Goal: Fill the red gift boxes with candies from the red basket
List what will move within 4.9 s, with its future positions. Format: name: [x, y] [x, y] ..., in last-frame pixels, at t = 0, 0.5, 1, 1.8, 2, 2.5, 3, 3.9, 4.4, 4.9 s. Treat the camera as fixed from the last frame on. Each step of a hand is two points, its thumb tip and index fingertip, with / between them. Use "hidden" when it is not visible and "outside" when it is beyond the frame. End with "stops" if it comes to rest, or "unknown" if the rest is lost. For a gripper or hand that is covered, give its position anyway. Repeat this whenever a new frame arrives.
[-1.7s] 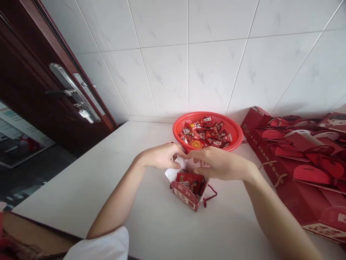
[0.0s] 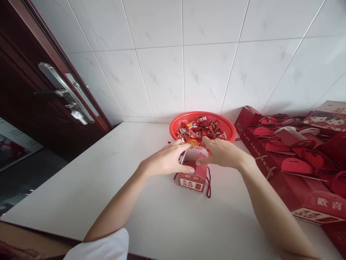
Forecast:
red gift box with double-happiness label: [192, 175] [196, 177] [195, 178] [199, 174] [201, 173] [201, 173] [206, 176] [214, 178] [215, 178] [218, 176]
left hand: [195, 171]/[193, 153] [197, 180]/[194, 167] [193, 173]/[181, 168] [199, 169]/[192, 165] [201, 168]/[194, 163] [202, 168]/[196, 162] [205, 155]/[208, 146] [220, 175]/[216, 148] [213, 173]/[208, 173] [212, 171]/[214, 165]
right hand: [197, 160]/[204, 150] [202, 162]/[206, 158] [206, 163]/[208, 168] [218, 173]/[218, 176] [215, 173]/[214, 175] [213, 159]/[220, 161] [213, 160]/[219, 165] [215, 163]/[216, 166] [216, 159]/[217, 162] [211, 152]/[216, 153]

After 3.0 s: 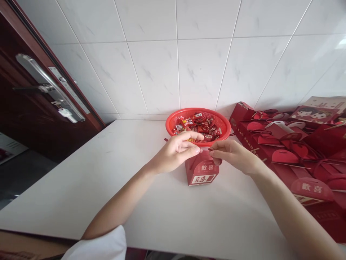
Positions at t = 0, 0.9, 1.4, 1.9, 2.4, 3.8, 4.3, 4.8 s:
red gift box with double-happiness label: [202, 169] [210, 170] [211, 171] [213, 168] [213, 170] outside outside outside
left hand: [201, 149]/[204, 140] [216, 167]/[212, 142] [208, 167]/[204, 167] [208, 165]/[210, 159] [213, 162]/[207, 164] [209, 167]/[210, 167] [210, 168]/[212, 169] [211, 169]/[213, 171]
right hand: [209, 154]/[214, 158] [210, 156]/[211, 160] [212, 153]/[213, 156] [207, 146]/[212, 147] [217, 154]/[219, 157] outside unknown

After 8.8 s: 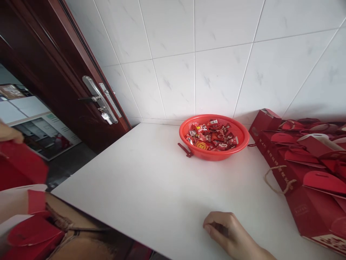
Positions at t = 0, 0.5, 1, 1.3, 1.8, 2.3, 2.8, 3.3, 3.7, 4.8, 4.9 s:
red gift box with round emblem: hidden [130, 132] [149, 138] [158, 147] [192, 169] [189, 172] [199, 186] [196, 184] [198, 184] [206, 177] [206, 177]
plain red gift box: hidden [156, 133] [168, 129] stops
right hand: [204, 226]/[207, 238] [205, 228]/[208, 238] [206, 229]/[208, 238] [207, 212]/[209, 220] [202, 175]/[204, 162] [201, 183]/[198, 167] [209, 163]/[203, 165] [206, 161]/[201, 165] [204, 162]/[201, 167] [219, 187]/[212, 158] [220, 187]/[212, 160]

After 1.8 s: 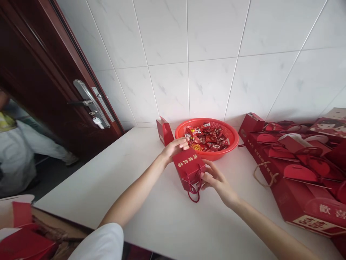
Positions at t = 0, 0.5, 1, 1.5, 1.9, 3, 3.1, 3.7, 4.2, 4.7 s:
red gift box with round emblem: [189, 170] [186, 173] [196, 185] [194, 183] [195, 183] [202, 176] stops
left hand: [186, 139]/[187, 139] [190, 155]/[189, 153] [199, 180]/[206, 159] [186, 158]/[190, 159] [192, 168]/[191, 162] [188, 182]/[196, 156] [188, 182]/[196, 156] [189, 144]/[192, 140] [200, 138]/[200, 133] [201, 138]/[204, 136]
right hand: [199, 173]/[199, 163] [198, 182]/[195, 168] [205, 162]/[200, 165] [202, 161]/[198, 165] [200, 162]/[198, 167] [214, 184]/[207, 159] [215, 184]/[207, 160] [216, 137]/[217, 142] [208, 130]/[210, 131] [217, 127]/[216, 124]

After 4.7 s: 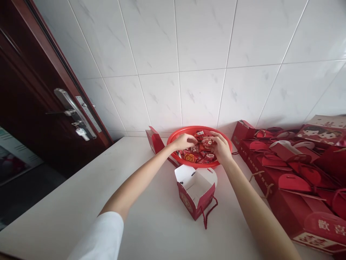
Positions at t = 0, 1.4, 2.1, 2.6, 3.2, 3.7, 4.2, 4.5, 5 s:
red snack packet with gold emblem: [189, 157] [189, 139] [207, 140] [213, 138] [217, 138] stops
left hand: [195, 148]/[198, 146] [193, 133]/[191, 137] [186, 157]/[189, 152] [197, 138]/[198, 129] [198, 158]/[203, 156] unknown
right hand: [210, 137]/[210, 134] [202, 147]/[203, 143] [206, 139]/[210, 138] [211, 133]/[212, 134] [216, 133]/[217, 133] [220, 133]/[220, 133] stops

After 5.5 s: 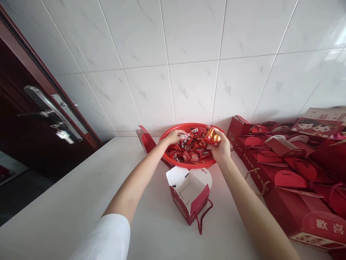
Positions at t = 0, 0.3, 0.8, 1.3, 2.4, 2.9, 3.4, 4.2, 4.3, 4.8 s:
red gift box with round emblem: [189, 196] [189, 196] [189, 196] [189, 196] [190, 205] [189, 206] [189, 207] [199, 214] [200, 215] [200, 212]
red snack packet with gold emblem: [213, 136] [212, 137] [208, 137] [206, 140] [187, 176] [188, 207] [188, 207] hidden hidden hidden
handful of red wrapped candies: [185, 138] [186, 137] [195, 135] [192, 137] [188, 203] hidden hidden hidden hidden hidden
left hand: [183, 139]/[187, 136] [188, 139]/[190, 137] [194, 137]/[194, 126] [190, 140]/[188, 129] [175, 206]/[175, 187] unknown
right hand: [214, 131]/[215, 131] [213, 131]/[214, 131] [209, 131]/[208, 130] [207, 134]/[204, 129] [185, 178]/[180, 177] [190, 181]/[182, 187] [196, 194]/[188, 188] [211, 193]/[207, 184] [212, 195]/[204, 191] [218, 185]/[212, 184]

